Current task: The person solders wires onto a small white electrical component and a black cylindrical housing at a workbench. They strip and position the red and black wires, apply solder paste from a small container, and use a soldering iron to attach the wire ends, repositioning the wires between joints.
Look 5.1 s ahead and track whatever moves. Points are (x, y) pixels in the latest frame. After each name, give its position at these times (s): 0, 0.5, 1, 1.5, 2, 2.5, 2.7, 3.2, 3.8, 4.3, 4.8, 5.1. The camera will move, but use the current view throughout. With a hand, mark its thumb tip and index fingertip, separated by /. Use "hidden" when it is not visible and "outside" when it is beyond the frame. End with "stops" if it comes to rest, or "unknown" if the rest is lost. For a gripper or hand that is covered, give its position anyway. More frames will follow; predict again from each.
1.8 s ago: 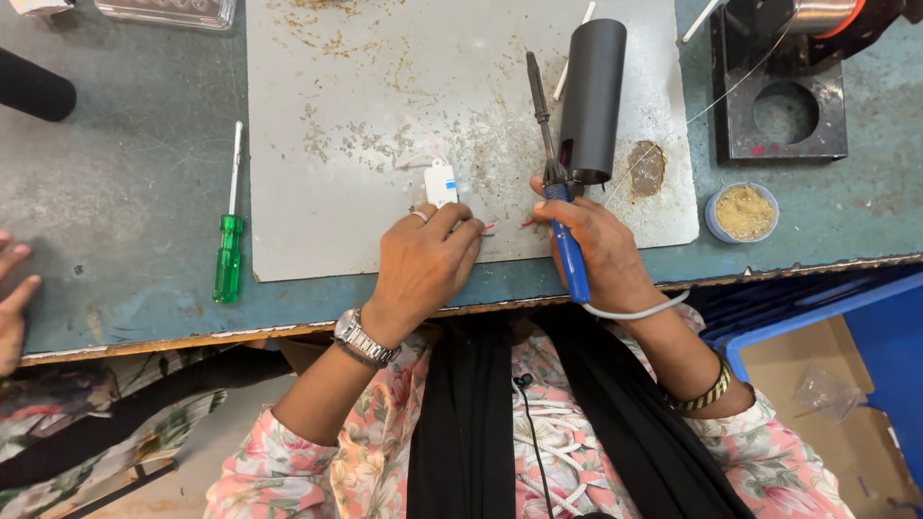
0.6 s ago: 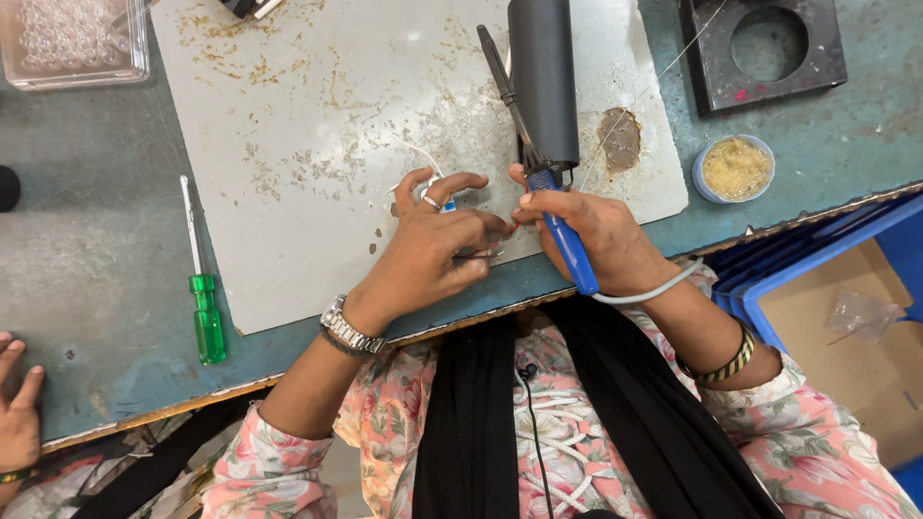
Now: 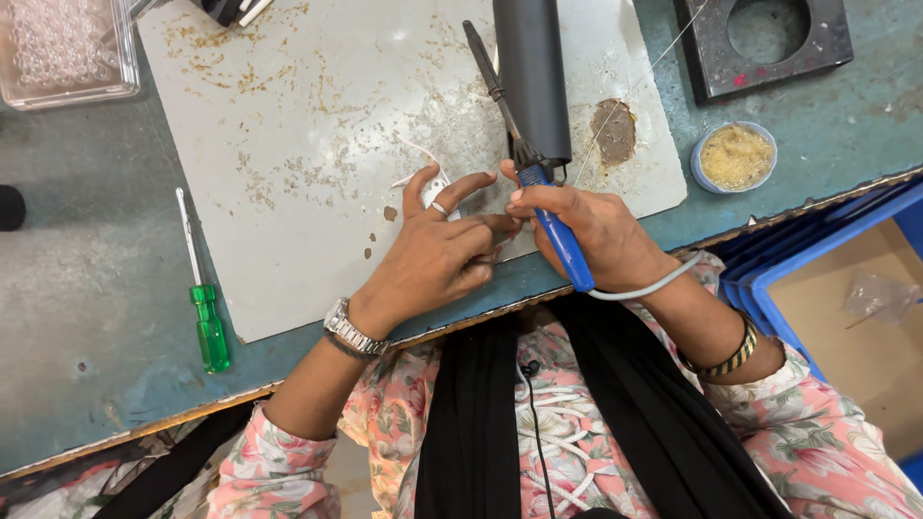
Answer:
blue-handled soldering iron: (532, 173) (550, 212) (742, 209) (799, 238) (708, 290) (694, 275) (690, 275) (679, 277) (725, 270) (843, 272) (821, 261) (802, 242)
small white electrical component: (440, 200) (437, 203) (440, 207) (442, 204) (448, 199) (460, 198) (460, 198) (463, 199) (459, 199) (452, 198) stops
left hand: (486, 267)/(493, 253) (488, 271)/(485, 260) (495, 271)/(506, 245) (501, 271)/(492, 261) (502, 256)/(497, 255) (512, 259)/(512, 243) (514, 260)/(515, 243) (516, 262)/(514, 246) (512, 261)/(511, 248) (504, 265)/(495, 257) (505, 259)/(495, 256) (505, 257)/(497, 255)
right hand: (541, 224)/(523, 193) (560, 253)/(545, 229) (706, 251)/(740, 217) (826, 290)/(824, 235) (686, 282)/(691, 263) (659, 267)/(658, 245) (653, 266)/(653, 245) (634, 264)/(634, 251) (686, 254)/(690, 235) (830, 248)/(827, 246) (791, 235)/(785, 241) (760, 219)/(764, 226)

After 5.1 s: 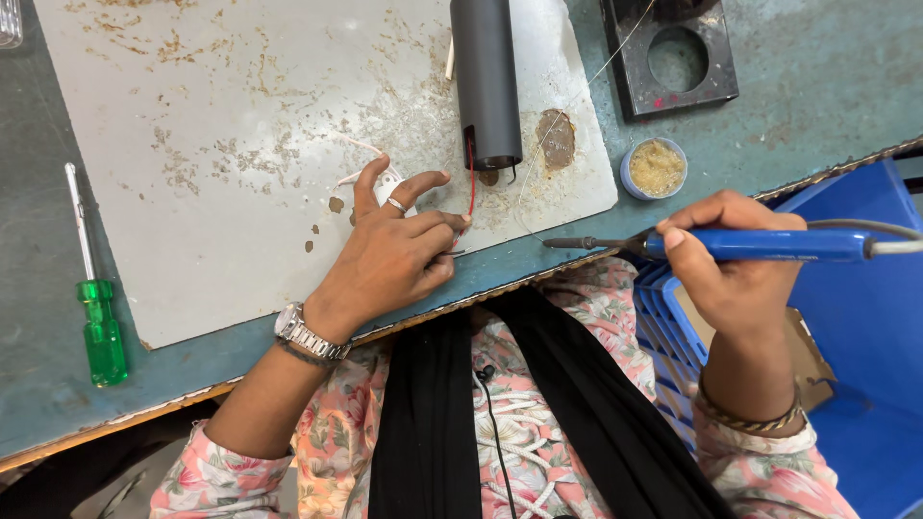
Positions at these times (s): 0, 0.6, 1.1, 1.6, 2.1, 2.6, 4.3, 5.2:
blue-handled soldering iron: (707, 244) (689, 241) (615, 242) (607, 240) (636, 239) (670, 252) hidden hidden
small white electrical component: (394, 193) (400, 188) (404, 186) (404, 185) (398, 186) (387, 185) (413, 148) (371, 163)
left hand: (449, 258)/(441, 256) (454, 247)/(454, 237) (455, 245)/(457, 235) (453, 245)/(459, 234) (451, 242)/(451, 240) (443, 249)/(437, 247) (460, 191)/(451, 181) (427, 190)/(421, 180)
right hand: (674, 224)/(677, 230) (658, 218)/(658, 213) (593, 225)/(592, 218) (587, 223)/(585, 216) (609, 219)/(608, 212) (643, 233)/(639, 227) (696, 83)/(670, 87) (558, 202)/(563, 190)

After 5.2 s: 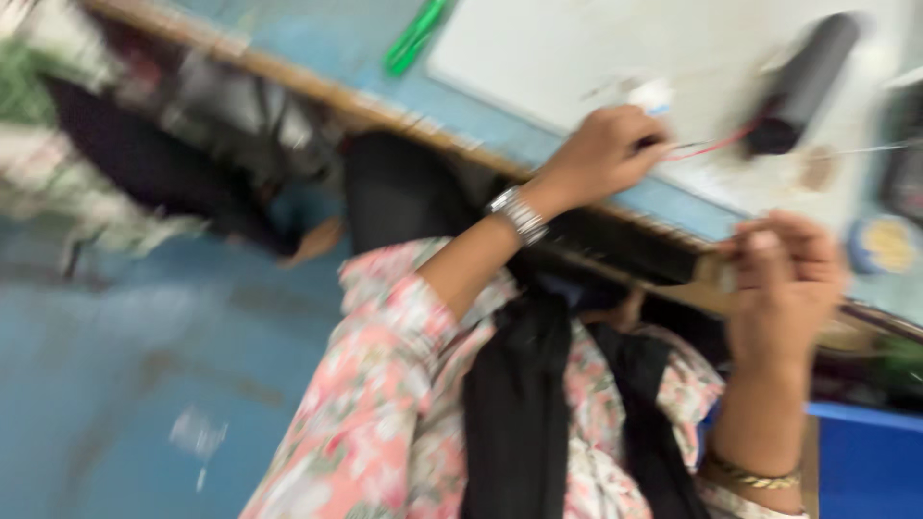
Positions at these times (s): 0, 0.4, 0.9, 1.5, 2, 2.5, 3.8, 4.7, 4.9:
small white electrical component: (648, 98) (630, 118) (614, 134) (607, 134) (609, 137) (610, 137) (618, 112) (616, 95) (622, 96)
black cylindrical housing with wires: (803, 84) (803, 84) (803, 84) (803, 84) (788, 94) (781, 99) (784, 68) (791, 75) (791, 75)
left hand: (671, 148)/(667, 140) (639, 173)/(635, 170) (622, 188)/(618, 184) (613, 190)/(612, 186) (616, 193)/(615, 189) (620, 194)/(621, 188) (602, 169)/(603, 165) (615, 161)/(618, 145) (617, 162)/(622, 144)
right hand: (757, 239)/(773, 230) (698, 242)/(702, 228) (761, 208)/(782, 191) (709, 178)/(710, 163) (682, 196)/(683, 183) (669, 205)/(672, 191) (694, 171)/(681, 144) (635, 245)/(666, 203) (630, 239)/(663, 197)

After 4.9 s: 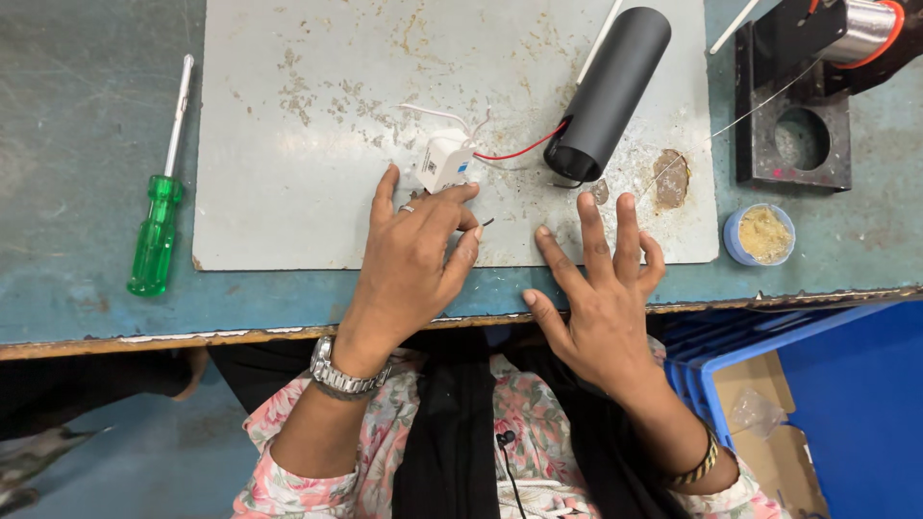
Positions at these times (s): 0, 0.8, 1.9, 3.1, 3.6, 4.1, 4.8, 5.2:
small white electrical component: (447, 161) (437, 152) (412, 162) (471, 240) stops
left hand: (475, 233)/(471, 213) (475, 221)/(468, 212) (470, 210)/(460, 208) (513, 294)/(505, 290) (520, 295)/(506, 296) (518, 299)/(509, 295) (513, 297)/(512, 292) (518, 298)/(516, 289)
right hand: (526, 292)/(541, 236) (504, 314)/(509, 258) (502, 312)/(501, 252) (562, 325)/(583, 265) (564, 306)/(548, 261) (554, 309)/(545, 264) (573, 318)/(573, 266) (554, 326)/(551, 272)

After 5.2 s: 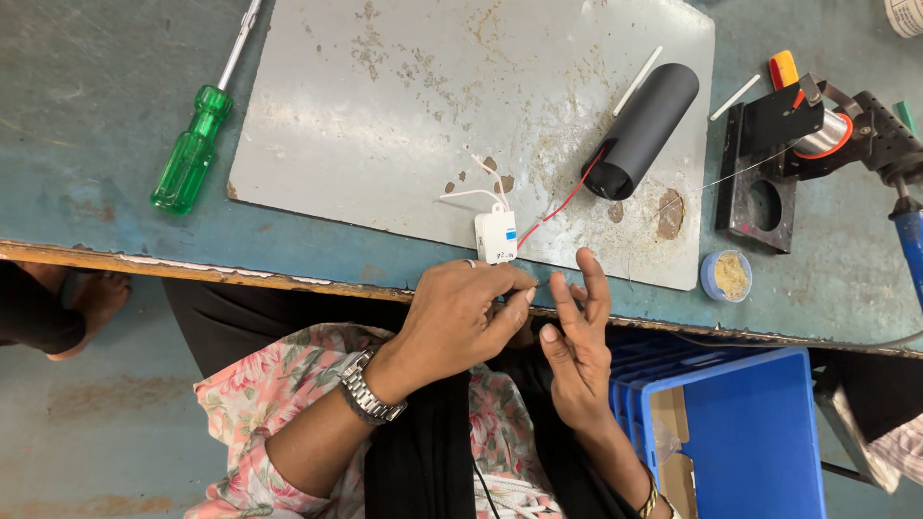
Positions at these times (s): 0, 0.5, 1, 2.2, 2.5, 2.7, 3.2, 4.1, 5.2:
small white electrical component: (496, 236) (496, 237) (491, 239) (477, 222) (467, 237) (390, 167) (420, 202) (439, 191) (432, 196)
black cylindrical housing with wires: (642, 131) (642, 131) (642, 131) (642, 131) (639, 125) (628, 124) (624, 152) stops
left hand: (529, 296)/(527, 289) (531, 295)/(529, 285) (521, 302)/(520, 295) (480, 258)/(471, 262) (456, 220)/(445, 226) (456, 238)/(458, 232) (479, 270)/(476, 263) (486, 267)/(502, 255) (481, 273)/(479, 267)
right hand: (546, 329)/(553, 280) (549, 329)/(553, 282) (563, 347)/(561, 319) (576, 223)/(590, 187) (559, 198)/(563, 181) (552, 218)/(548, 205) (549, 260)/(534, 240) (549, 249)/(538, 230) (653, 324)/(675, 294)

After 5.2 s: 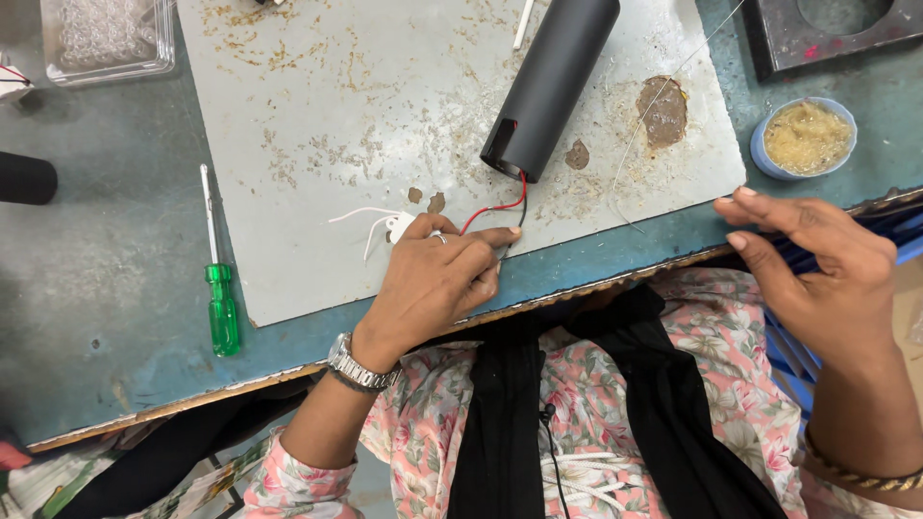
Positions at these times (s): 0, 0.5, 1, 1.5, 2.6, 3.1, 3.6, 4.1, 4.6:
blue-handled soldering iron: hidden hidden hidden hidden (880, 236) (723, 253) (713, 250) (699, 240) (910, 205)
small white electrical component: (408, 229) (408, 228) (408, 227) (405, 227) (427, 218) stops
left hand: (494, 269)/(486, 266) (493, 266)/(486, 265) (494, 264)/(481, 269) (495, 270)/(479, 271) (510, 253)/(499, 257) (515, 254)/(513, 245) stops
right hand: (734, 233)/(742, 187) (735, 232)/(742, 186) (779, 245)/(800, 197) outside outside (679, 236)/(722, 222) (654, 231)/(669, 224) (638, 222)/(651, 224) outside

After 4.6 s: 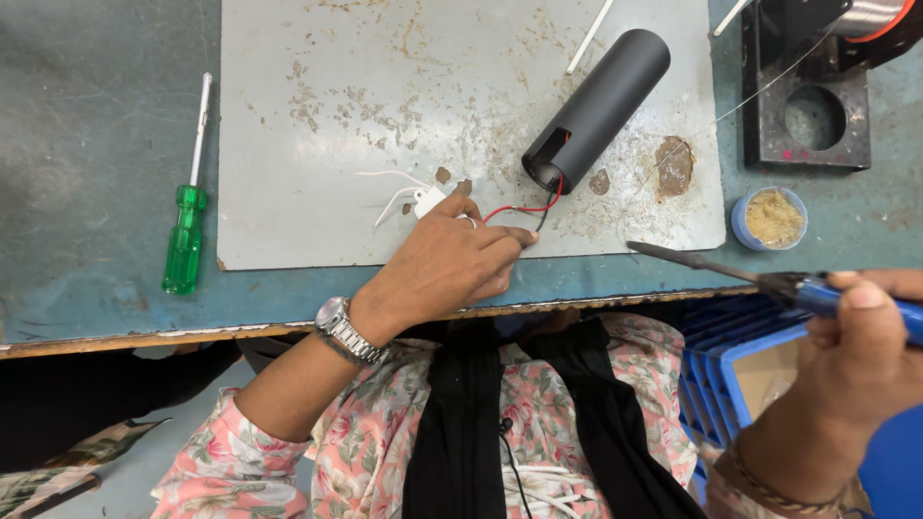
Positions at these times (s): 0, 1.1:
blue-handled soldering iron: (822, 294) (836, 218)
right hand: (870, 295)/(852, 298) (804, 189)/(810, 203)

